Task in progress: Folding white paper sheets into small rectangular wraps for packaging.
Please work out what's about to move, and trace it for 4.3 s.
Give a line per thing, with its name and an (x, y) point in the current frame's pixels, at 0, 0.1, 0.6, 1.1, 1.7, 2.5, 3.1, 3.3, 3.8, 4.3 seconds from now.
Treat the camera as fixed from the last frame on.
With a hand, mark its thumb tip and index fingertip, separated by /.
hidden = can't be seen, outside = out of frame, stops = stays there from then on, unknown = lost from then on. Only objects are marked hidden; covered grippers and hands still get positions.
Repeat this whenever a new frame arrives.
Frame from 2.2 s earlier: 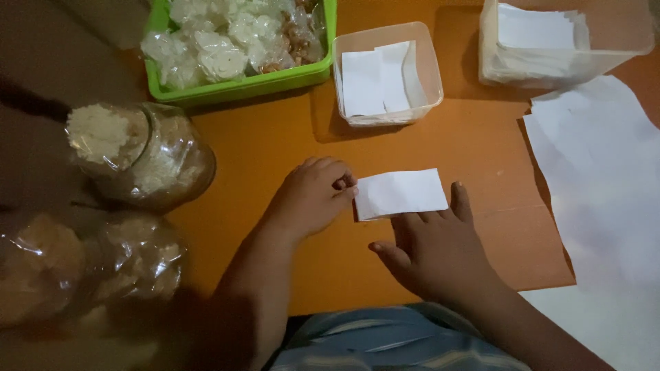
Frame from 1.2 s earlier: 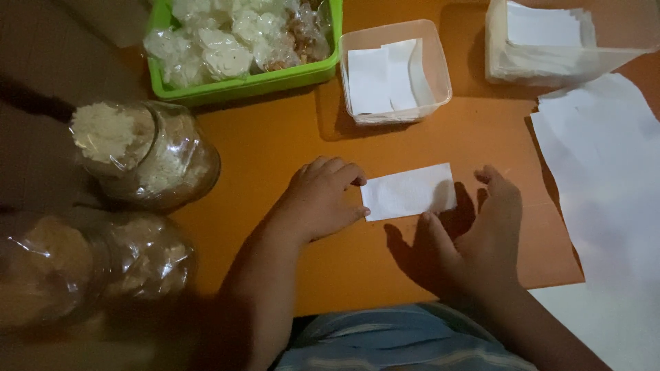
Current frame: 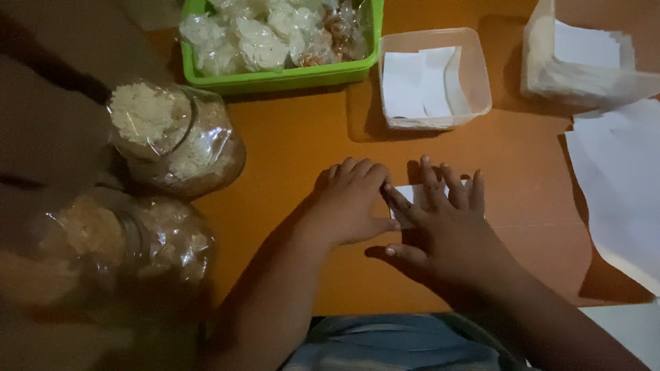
small folded white paper: (435, 204) (435, 205) (435, 205) (435, 206) (434, 206) (435, 204) (422, 206) (423, 193) (437, 102) (469, 48)
left hand: (398, 226)/(386, 192) (397, 223)/(387, 191) (391, 182)/(379, 168) (387, 187)/(380, 166) (388, 188)/(381, 167) (403, 208)/(390, 187) (408, 212)/(419, 191) (413, 196)/(411, 162) (441, 123)/(411, 104) (454, 65)/(436, 23)
right hand: (378, 252)/(381, 183) (377, 251)/(381, 185) (393, 251)/(402, 180) (384, 261)/(379, 192) (395, 293)/(387, 227) (446, 226)/(466, 182) (441, 224)/(439, 174) (442, 201)/(437, 182) (460, 100)/(460, 102) (469, 78)/(504, 25)

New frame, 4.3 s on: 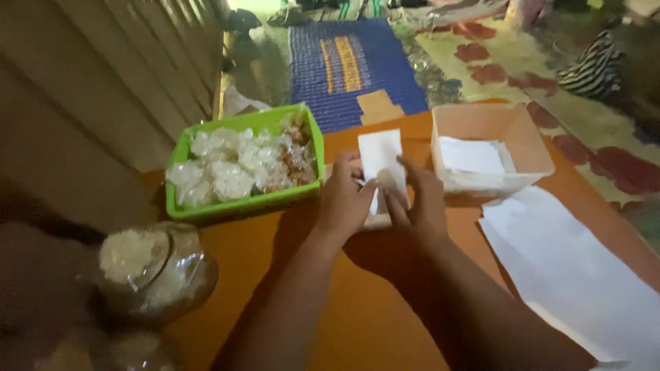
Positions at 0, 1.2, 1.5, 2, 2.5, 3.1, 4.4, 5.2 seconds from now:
small folded white paper: (383, 170) (373, 178) (375, 180) (369, 182) (368, 183) (371, 187) (370, 195) (370, 195)
left hand: (375, 182)/(357, 155) (365, 197)/(368, 197) (371, 199)/(371, 200) (374, 196)/(367, 189) (374, 199)/(370, 191) (374, 193)/(373, 171) (356, 357)/(333, 305) (541, 277)/(534, 244)
right hand: (388, 190)/(399, 156) (386, 199)/(386, 197) (384, 201)/(385, 201) (385, 206)/(382, 199) (380, 201)/(386, 204) (382, 205)/(383, 199) (433, 343)/(424, 316) (577, 312)/(616, 292)

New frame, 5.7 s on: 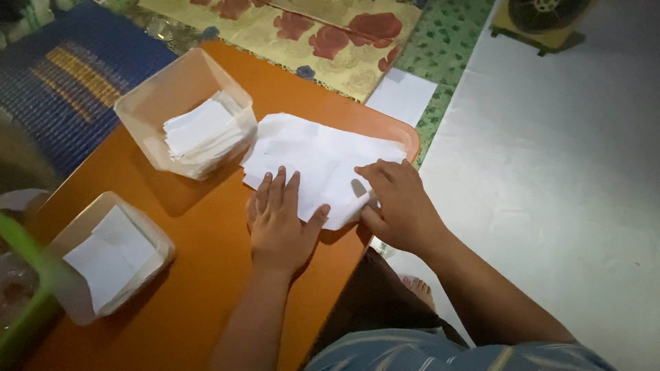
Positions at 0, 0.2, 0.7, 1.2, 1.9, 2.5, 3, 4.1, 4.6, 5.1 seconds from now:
white paper sheet with centre crease: (325, 168) (322, 168) (322, 165) (311, 209) outside outside outside outside stops
left hand: (326, 204)/(297, 177) (340, 223)/(305, 178) (304, 216)/(306, 182) (259, 214)/(265, 200) outside outside outside outside outside outside
right hand: (367, 207)/(356, 171) (362, 205)/(355, 179) (366, 200)/(355, 191) (338, 230)/(337, 205) (269, 329)/(243, 315) (269, 341)/(235, 324) (258, 295)/(253, 284) (265, 343)/(247, 319) (247, 349)/(222, 315) (259, 331)/(219, 301)

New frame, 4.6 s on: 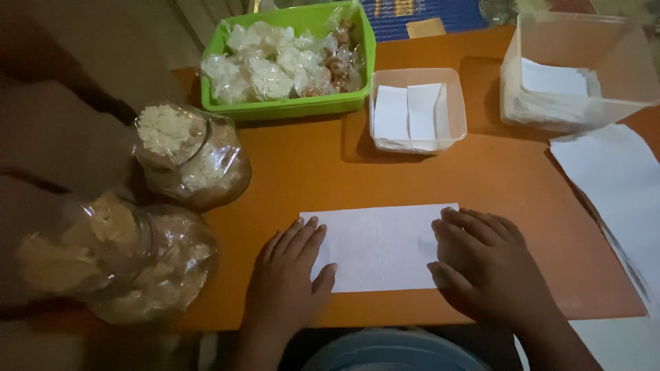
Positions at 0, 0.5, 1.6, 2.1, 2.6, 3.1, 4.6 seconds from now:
white paper sheet with centre crease: (378, 248) (382, 248) (384, 245) (383, 288) (386, 271) (382, 234) (380, 224)
left hand: (331, 265)/(323, 227) (335, 268)/(328, 229) (369, 301)/(352, 237) (336, 322)/(347, 310) (310, 299)/(325, 285) (315, 246)/(318, 237) (379, 295)/(367, 245)
right hand: (435, 265)/(436, 225) (447, 264)/(451, 214) (422, 296)/(437, 225) (460, 330)/(444, 302) (457, 316)/(458, 289) (462, 246)/(458, 230) (425, 269)/(428, 227)

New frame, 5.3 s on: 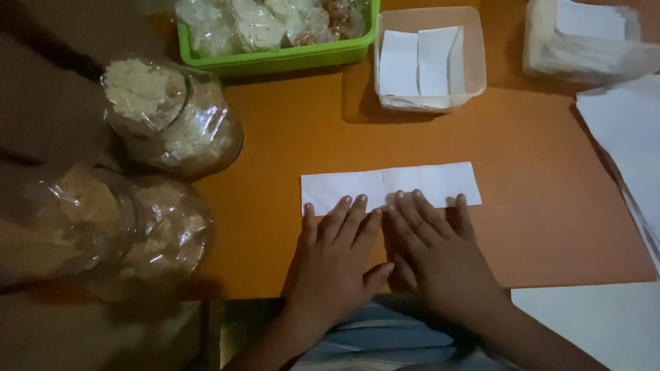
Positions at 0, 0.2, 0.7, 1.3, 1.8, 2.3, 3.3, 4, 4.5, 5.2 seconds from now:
white paper sheet with centre crease: (387, 190) (387, 188) (390, 188) (385, 189) (389, 188) (390, 189) (390, 189) (391, 196) (388, 206) (386, 210)
left hand: (392, 263)/(378, 209) (385, 264)/(378, 216) (375, 263)/(380, 212) (362, 265)/(370, 211) (371, 263)/(378, 213) (391, 259)/(385, 206) (352, 257)/(321, 208) (335, 242)/(308, 205) (328, 214)/(298, 190) (320, 215)/(313, 203)
right hand: (394, 261)/(388, 207) (388, 266)/(377, 208) (412, 256)/(412, 203) (447, 242)/(474, 197) (420, 235)/(432, 185) (409, 241)/(408, 190) (408, 240)/(409, 188) (406, 243)/(413, 192) (426, 223)/(433, 197) (446, 218)/(442, 205)

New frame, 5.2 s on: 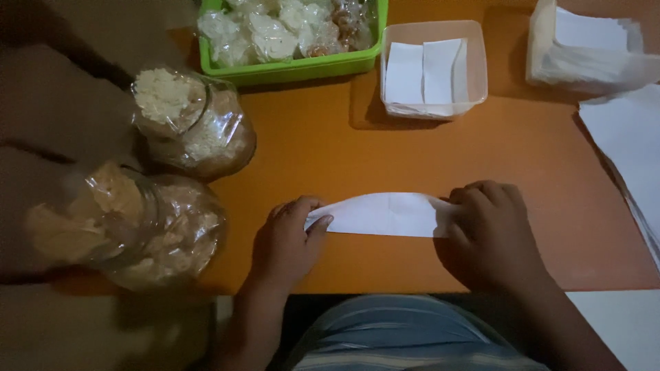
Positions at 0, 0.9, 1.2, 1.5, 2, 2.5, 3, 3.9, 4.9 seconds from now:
left hand: (326, 219)/(320, 207) (299, 237)/(327, 221) (308, 231)/(326, 218) (301, 233)/(324, 217) (325, 217)/(315, 209) (386, 261)/(373, 210) (381, 264)/(371, 213) (357, 247)/(304, 206) (353, 220)/(339, 218)
right hand: (447, 223)/(444, 211) (455, 226)/(455, 211) (439, 233)/(448, 215) (470, 224)/(459, 201) (447, 222)/(462, 185) (423, 246)/(433, 193) (378, 265)/(390, 202) (423, 246)/(449, 191) (424, 246)/(449, 192)

